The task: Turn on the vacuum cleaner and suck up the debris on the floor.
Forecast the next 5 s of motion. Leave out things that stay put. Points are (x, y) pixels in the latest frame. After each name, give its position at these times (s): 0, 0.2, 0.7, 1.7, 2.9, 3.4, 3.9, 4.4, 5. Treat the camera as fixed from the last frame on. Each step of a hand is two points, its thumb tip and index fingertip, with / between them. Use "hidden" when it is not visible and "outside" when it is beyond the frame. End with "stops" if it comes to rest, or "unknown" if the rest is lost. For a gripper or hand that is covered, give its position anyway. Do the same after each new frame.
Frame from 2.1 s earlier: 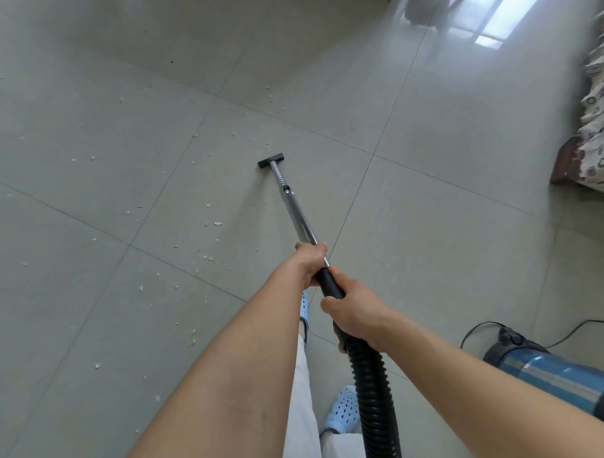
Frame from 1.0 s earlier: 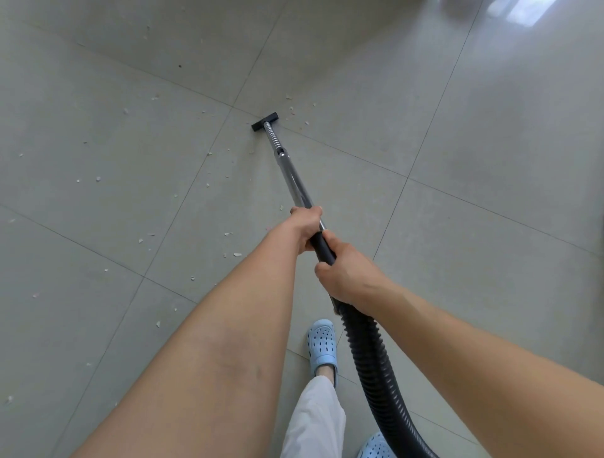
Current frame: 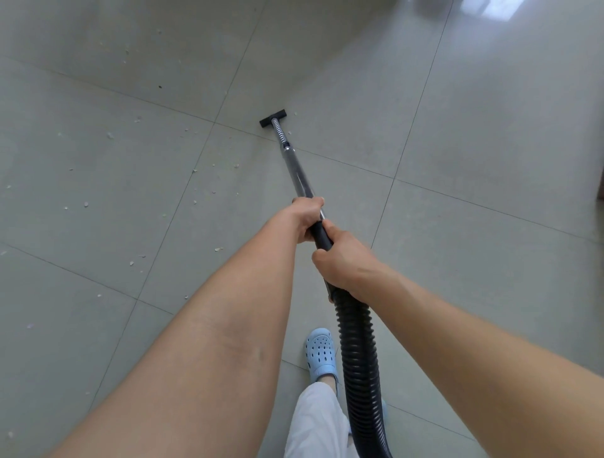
vacuum wand with nozzle and black hose: (303, 188) (320, 214) (362, 285) (318, 146) (286, 275) (232, 198) (179, 116) (161, 126) (178, 194)
left hand: (321, 200)/(316, 210) (336, 226)/(328, 232) (373, 293)/(362, 295) (333, 164)/(326, 175) (307, 288)/(301, 289) (255, 214)/(252, 221) (207, 137)/(207, 147) (188, 144)/(192, 155) (208, 212)/(208, 214)
right hand: (321, 259)/(311, 234) (343, 293)/(331, 262) (390, 388)/(376, 336) (330, 206)/(332, 176) (306, 371)/(297, 325) (224, 270)/(231, 235) (166, 167)/(174, 150) (148, 179)/(152, 165) (165, 262)/(168, 236)

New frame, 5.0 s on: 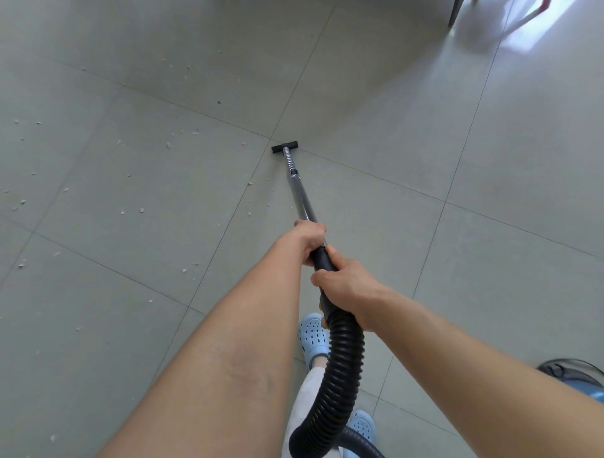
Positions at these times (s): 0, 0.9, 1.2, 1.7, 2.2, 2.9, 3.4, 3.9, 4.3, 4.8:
vacuum wand with nozzle and black hose: (307, 212) (331, 339) (333, 385) (313, 350) (293, 280) (260, 195) (248, 179) (273, 274) (298, 368) (294, 434)
left hand: (321, 230)/(315, 231) (346, 344)/(339, 341) (351, 387)/(342, 380) (332, 353)/(325, 349) (312, 289)/(305, 295) (278, 207)/(275, 214) (266, 192)/(268, 200) (291, 283)/(285, 284) (317, 367)/(312, 365) (318, 427)/(309, 429)
right hand: (317, 278)/(310, 253) outside/(350, 401) outside outside/(331, 417) (321, 372)/(310, 322) (277, 252)/(273, 224) (260, 232)/(251, 217) (292, 355)/(283, 323) outside/(317, 437) outside

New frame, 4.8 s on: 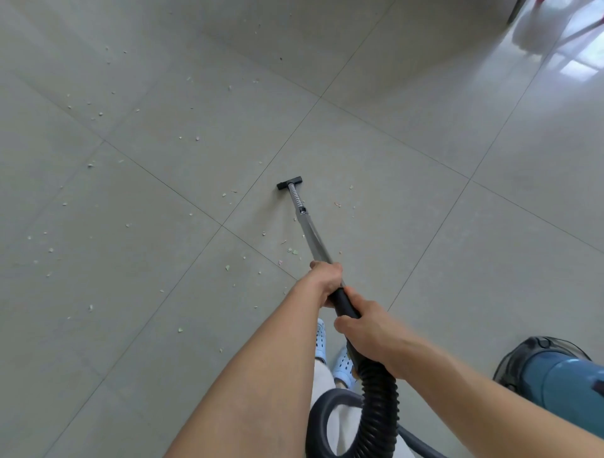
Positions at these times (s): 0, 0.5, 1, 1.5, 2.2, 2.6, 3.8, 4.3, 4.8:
vacuum wand with nozzle and black hose: (320, 253) (285, 202) (277, 212) (319, 281) (384, 337) (390, 293) (382, 407) outside outside
left hand: (335, 268)/(327, 271) (298, 216)/(293, 222) (294, 225)/(292, 232) (333, 292)/(328, 295) (395, 346)/(385, 346) (396, 305)/(387, 307) (390, 411)/(385, 418) outside/(388, 456) outside
right hand: (342, 321)/(331, 292) (291, 254)/(286, 235) (290, 264)/(282, 248) (341, 357)/(328, 330) (416, 440)/(401, 389) (411, 377)/(403, 336) outside outside outside

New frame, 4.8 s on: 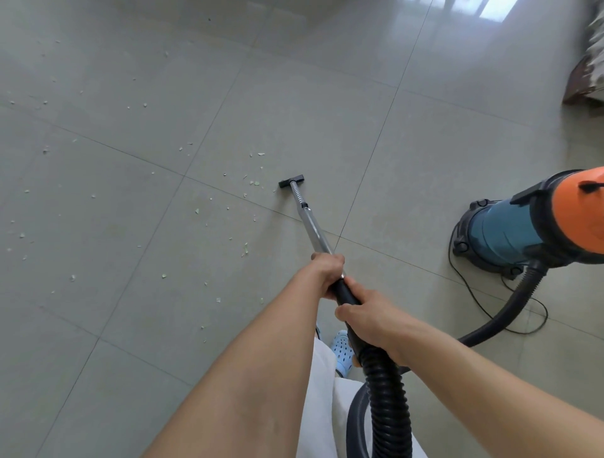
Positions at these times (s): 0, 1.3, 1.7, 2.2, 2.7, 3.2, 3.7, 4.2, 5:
vacuum wand with nozzle and black hose: (321, 245) (258, 175) (268, 206) (302, 265) (326, 307) (319, 312) (283, 274) (240, 214) (198, 182)
left hand: (338, 261)/(331, 265) (279, 193)/(275, 198) (290, 221)/(292, 228) (329, 271)/(328, 278) (351, 312)/(348, 316) (344, 313)/(336, 317) (305, 280)/(303, 286) (263, 223)/(263, 231) (225, 194)/(228, 199)
right hand: (341, 311)/(334, 272) (265, 217)/(262, 197) (280, 255)/(275, 238) (329, 328)/(320, 307) (365, 390)/(346, 354) (364, 397)/(345, 361) (316, 338)/(301, 300) (260, 258)/(252, 235) (220, 218)/(212, 213)

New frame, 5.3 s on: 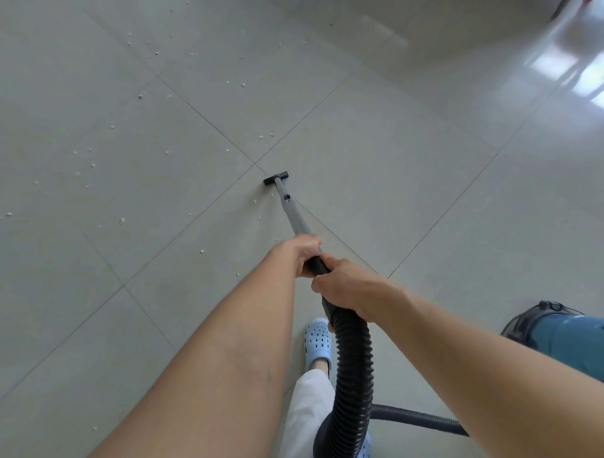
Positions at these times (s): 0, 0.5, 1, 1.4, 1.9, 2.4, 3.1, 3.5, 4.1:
vacuum wand with nozzle and black hose: (301, 228) (316, 304) (318, 361) (311, 358) (270, 280) (277, 294) (326, 438) outside outside
left hand: (319, 243)/(321, 253) (338, 312)/(342, 326) (342, 363)/(347, 379) (336, 359)/(328, 361) (294, 289)/(288, 292) (302, 301)/(299, 304) (348, 436)/(338, 431) outside outside
right hand: (321, 285)/(311, 270) (345, 388)/(331, 364) outside/(336, 435) outside/(330, 418) (295, 355)/(283, 319) (302, 373)/(291, 343) outside outside outside

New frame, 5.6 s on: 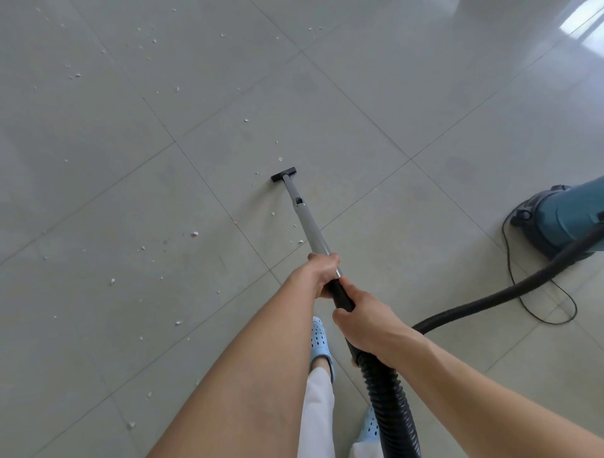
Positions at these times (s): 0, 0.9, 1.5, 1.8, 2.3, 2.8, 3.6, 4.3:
vacuum wand with nozzle and black hose: (318, 244) (274, 167) (279, 242) (297, 283) (352, 362) (365, 387) (310, 299) (389, 423)
left hand: (335, 260)/(329, 265) (291, 185)/(291, 194) (301, 257)/(295, 259) (319, 293)/(315, 297) (370, 364)/(368, 366) (383, 386)/(374, 385) (326, 302)/(326, 310) (402, 418)/(391, 414)
right hand: (342, 311)/(331, 272) (281, 212)/(274, 195) (298, 307)/(289, 280) (325, 362)/(312, 330) outside/(378, 426) outside/(390, 454) (332, 375)/(319, 342) outside

